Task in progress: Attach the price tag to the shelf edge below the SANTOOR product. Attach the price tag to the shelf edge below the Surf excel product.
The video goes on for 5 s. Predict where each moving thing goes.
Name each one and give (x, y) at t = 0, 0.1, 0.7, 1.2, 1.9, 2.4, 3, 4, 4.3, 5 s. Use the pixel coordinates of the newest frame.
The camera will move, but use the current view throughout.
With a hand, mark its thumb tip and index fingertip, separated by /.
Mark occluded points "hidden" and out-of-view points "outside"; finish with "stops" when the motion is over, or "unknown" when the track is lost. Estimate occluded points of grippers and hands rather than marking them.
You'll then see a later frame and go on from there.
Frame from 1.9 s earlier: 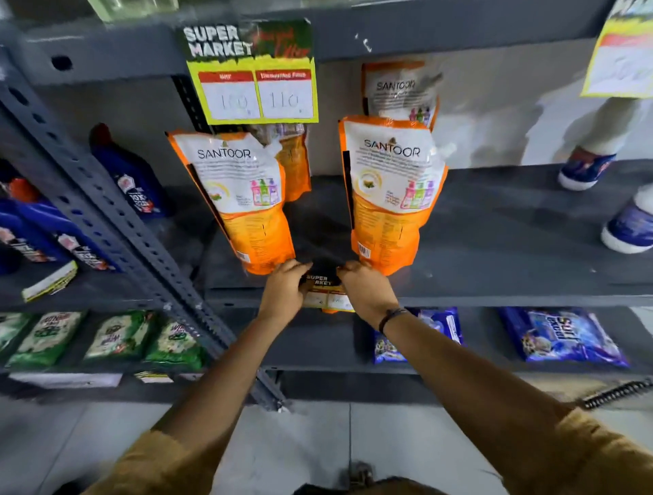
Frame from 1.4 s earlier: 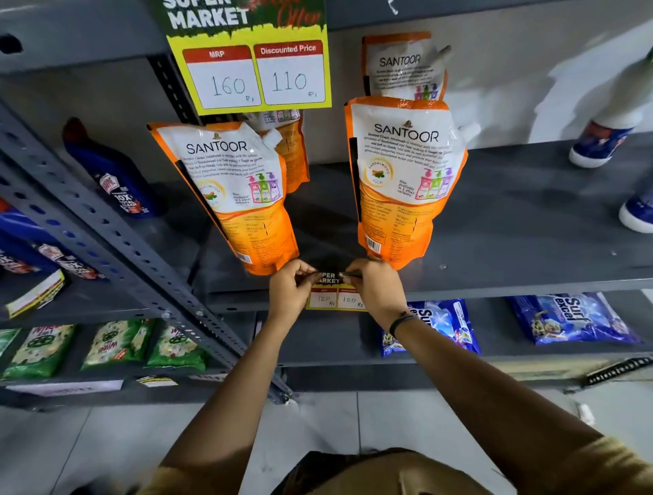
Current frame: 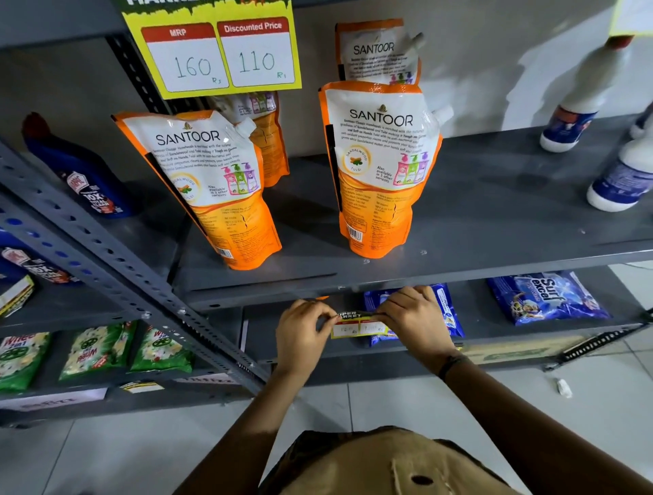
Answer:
yellow supermarket price tag (120/100): (357, 325) (358, 317) (359, 302) (361, 297) (368, 296) (376, 297) (361, 300) stops
left hand: (336, 320)/(330, 319) (338, 317)/(332, 315) (339, 309)/(336, 306) (337, 298)/(334, 297) (352, 295)/(351, 272) (369, 287)/(366, 271) (650, 251)/(649, 243) outside outside outside
right hand: (377, 318)/(386, 315) (379, 311)/(390, 308) (381, 300)/(395, 299) (382, 297)/(396, 298) (382, 287)/(395, 289) (410, 283)/(429, 292) outside outside outside outside

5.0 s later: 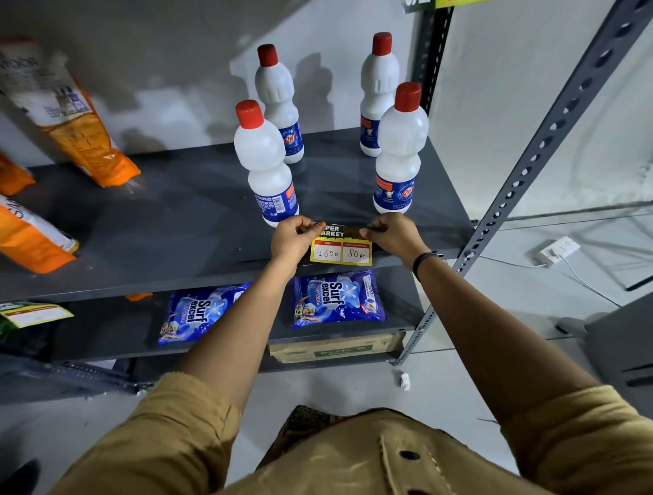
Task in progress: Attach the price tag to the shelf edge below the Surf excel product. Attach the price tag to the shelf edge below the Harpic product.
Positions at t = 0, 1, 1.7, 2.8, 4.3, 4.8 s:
yellow supermarket price tag (160/80): (342, 246) (349, 289) (348, 281) (353, 276) (348, 269) (348, 269)
yellow supermarket price tag (120/90): (441, 3) hidden hidden hidden outside outside
left hand: (324, 225)/(317, 228) (328, 282)/(323, 283) (329, 273)/(320, 278) (332, 268)/(326, 257) outside outside
right hand: (362, 231)/(369, 232) (369, 276)/(373, 277) (367, 268)/(372, 272) (363, 266)/(371, 264) outside outside

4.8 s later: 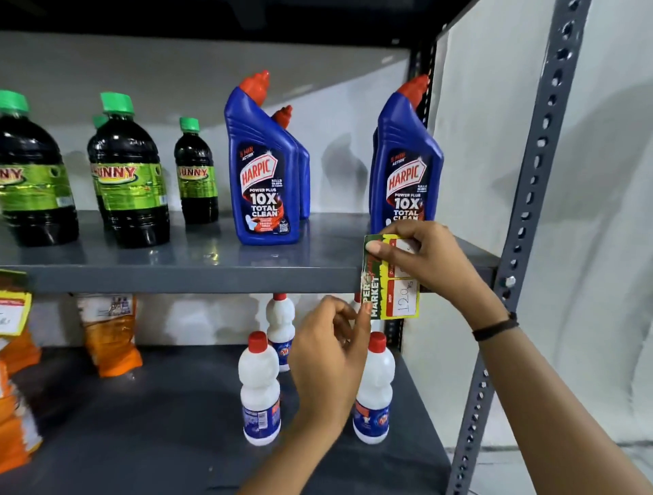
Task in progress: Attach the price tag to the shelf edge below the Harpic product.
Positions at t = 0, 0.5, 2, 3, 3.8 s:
yellow supermarket price tag (120/90): (390, 277) (391, 277) (357, 319) (365, 297) (362, 295)
left hand: (372, 304)/(357, 319) (369, 308)/(381, 321) (329, 294)/(320, 294) (360, 270)/(356, 255) (359, 270)/(358, 257)
right hand: (366, 243)/(374, 245) (351, 248)/(375, 253) (365, 296)/(380, 290) (373, 267)/(383, 256) (373, 269)/(380, 258)

